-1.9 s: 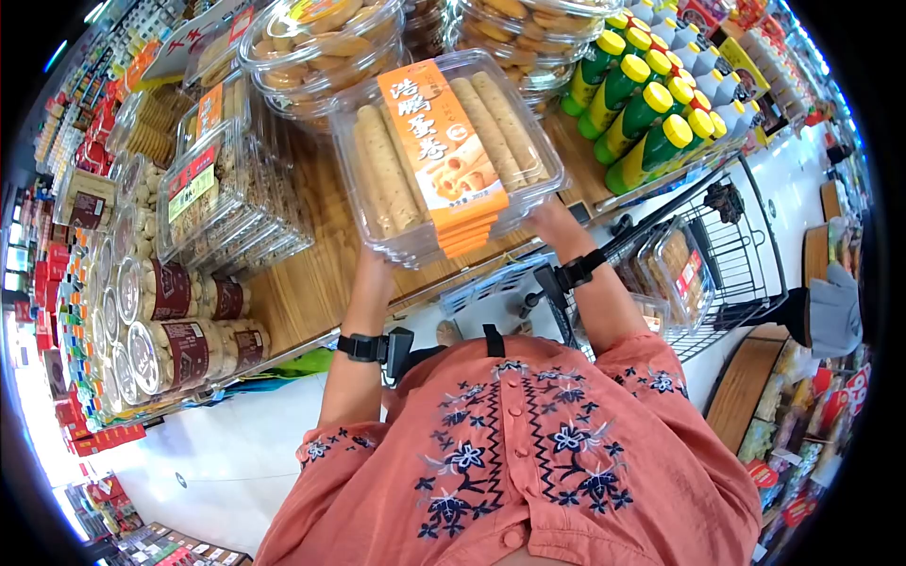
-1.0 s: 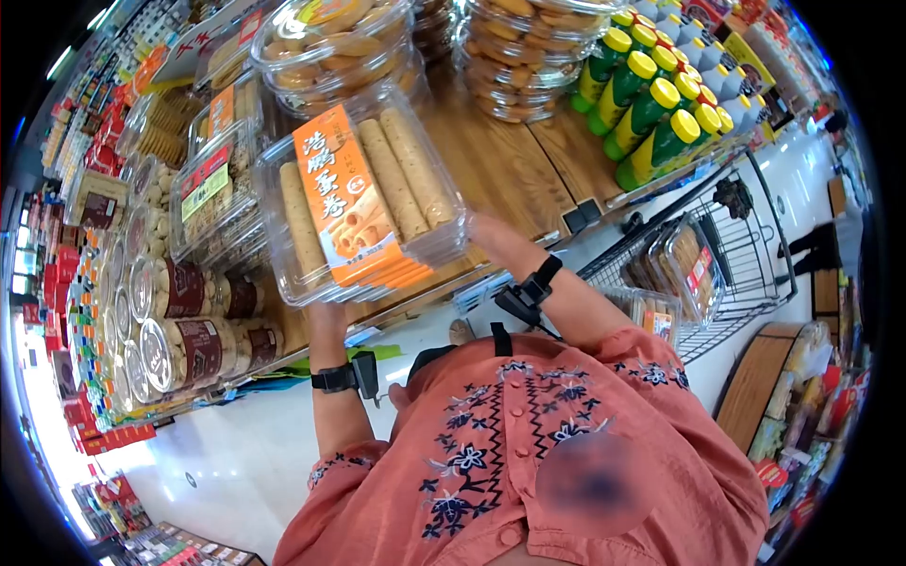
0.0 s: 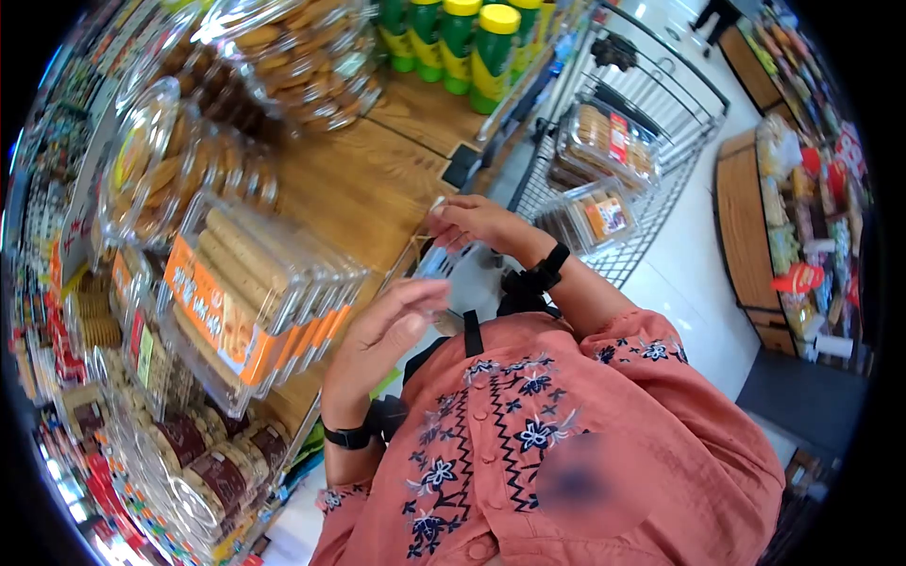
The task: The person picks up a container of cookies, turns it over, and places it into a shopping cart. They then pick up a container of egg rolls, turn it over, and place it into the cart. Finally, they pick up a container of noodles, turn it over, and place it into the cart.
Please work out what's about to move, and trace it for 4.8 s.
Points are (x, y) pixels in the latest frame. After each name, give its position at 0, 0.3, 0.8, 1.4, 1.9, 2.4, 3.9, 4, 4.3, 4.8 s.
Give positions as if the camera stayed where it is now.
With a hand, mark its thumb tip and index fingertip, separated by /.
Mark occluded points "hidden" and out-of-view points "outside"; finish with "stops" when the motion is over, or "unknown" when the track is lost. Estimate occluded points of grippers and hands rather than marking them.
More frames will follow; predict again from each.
clear box of fried noodles with red label: (613, 144) (613, 144) (613, 144) (615, 145) (627, 132) (643, 149) (442, 145) (439, 146) (440, 138) (444, 138)
left hand: (421, 322)/(442, 294) (664, 425)/(738, 330) (669, 109)/(668, 115) (571, 125)/(559, 129) (594, 104)/(590, 110) (592, 125)/(589, 126) (351, 210)/(349, 197) (351, 211)/(348, 199) (355, 206)/(356, 194) (367, 215)/(379, 205)
right hand: (439, 210)/(433, 221) (555, 185)/(541, 193) (665, 183)/(656, 184) (660, 170)/(660, 177) (668, 165)/(664, 171) (696, 185)/(695, 192) (552, 116)/(535, 109) (549, 111)/(530, 103) (543, 91)/(528, 90) (547, 51)/(514, 64)

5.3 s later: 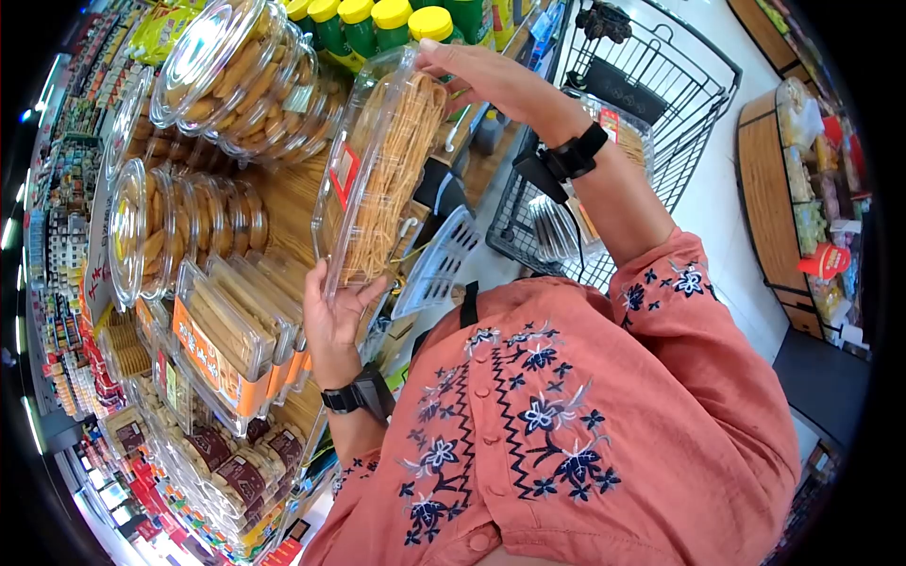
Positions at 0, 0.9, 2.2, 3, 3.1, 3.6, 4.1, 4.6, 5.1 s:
clear box of fried noodles with red label: (379, 170) (360, 181) (354, 175) stops
clear box of fried noodles with red label: (612, 134) (612, 134) (612, 134) (622, 130) (620, 131) (614, 134) (622, 119) (650, 132) (632, 171)
left hand: (323, 261)/(344, 248) (338, 253)/(339, 241) (386, 291)/(380, 281) (569, 133)/(552, 129) (567, 130)/(549, 126) (561, 127)/(557, 136) (572, 111)/(562, 112) (579, 126)/(572, 128) (526, 183)/(517, 184)
right hand: (431, 47)/(414, 71) (429, 114)/(432, 124) (521, 117)/(519, 133) (656, 165)/(655, 168) (655, 164)/(657, 168) (646, 160)/(648, 170) (661, 151)/(660, 164) (694, 170)/(690, 178) (695, 208)/(683, 201)

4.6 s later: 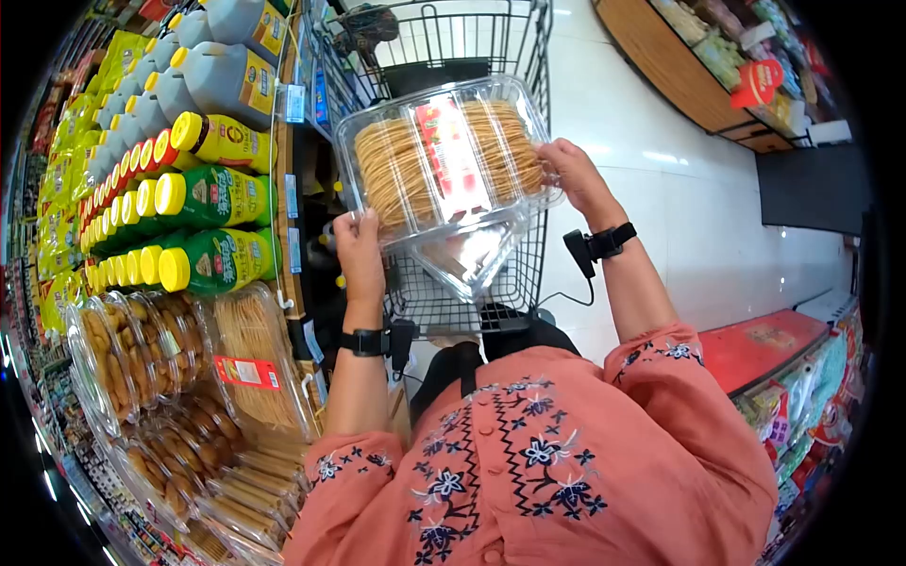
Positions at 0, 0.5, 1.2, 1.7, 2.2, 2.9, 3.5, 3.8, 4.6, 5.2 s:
clear box of fried noodles with red label: (447, 158) (404, 282) (350, 406) (350, 405) (330, 408) (294, 400) (281, 405) (263, 399) (236, 391) (237, 382)
left hand: (369, 213)/(368, 217) (327, 363)/(326, 361) (292, 473)/(292, 432) (281, 476)/(287, 449) (281, 488)/(269, 446) (282, 474)/(256, 448) (285, 474)/(269, 456) (284, 473)/(271, 457) (264, 466)/(259, 453) (266, 460)/(264, 445)
right hand: (538, 145)/(541, 154) (533, 245)/(519, 236) (456, 350)/(449, 346) (435, 339)/(417, 323) (415, 365)/(402, 338) (392, 382)/(373, 346) (318, 377)/(325, 364) (280, 356)/(272, 344) (231, 334)/(232, 325) (230, 325)/(241, 316)

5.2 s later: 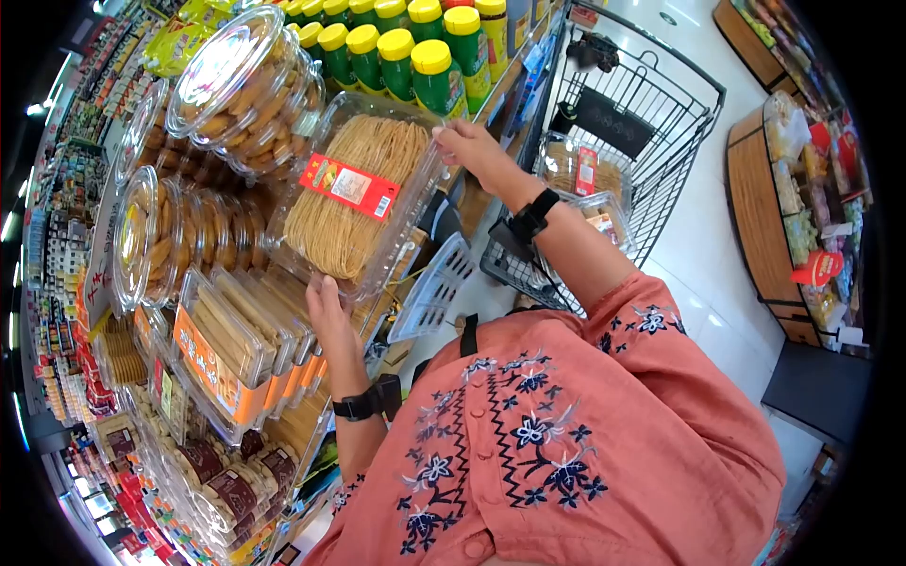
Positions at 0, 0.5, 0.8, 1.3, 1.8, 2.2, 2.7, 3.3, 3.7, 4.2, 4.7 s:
clear box of fried noodles with red label: (585, 171) (585, 171) (585, 171) (585, 171) (585, 171) (600, 168) (588, 172) (587, 171) (593, 159) (606, 145) (623, 141)
left hand: (325, 280)/(324, 271) (322, 284)/(325, 271) (324, 284)/(329, 274) (396, 315)/(402, 312) (548, 207)/(544, 213) (554, 170)/(543, 175) (549, 167)/(533, 171) (540, 167)/(531, 170) (545, 155)/(538, 159) (560, 139)/(557, 148) (559, 139)/(549, 138)
right hand: (435, 129)/(433, 138) (440, 131)/(444, 139) (439, 130)/(442, 139) (488, 151)/(483, 157) (602, 188)/(593, 194) (644, 178)/(640, 183) (626, 178)/(625, 194) (629, 186)/(628, 196) (639, 174)/(640, 183) (653, 162)/(650, 168) (674, 161)/(672, 170)

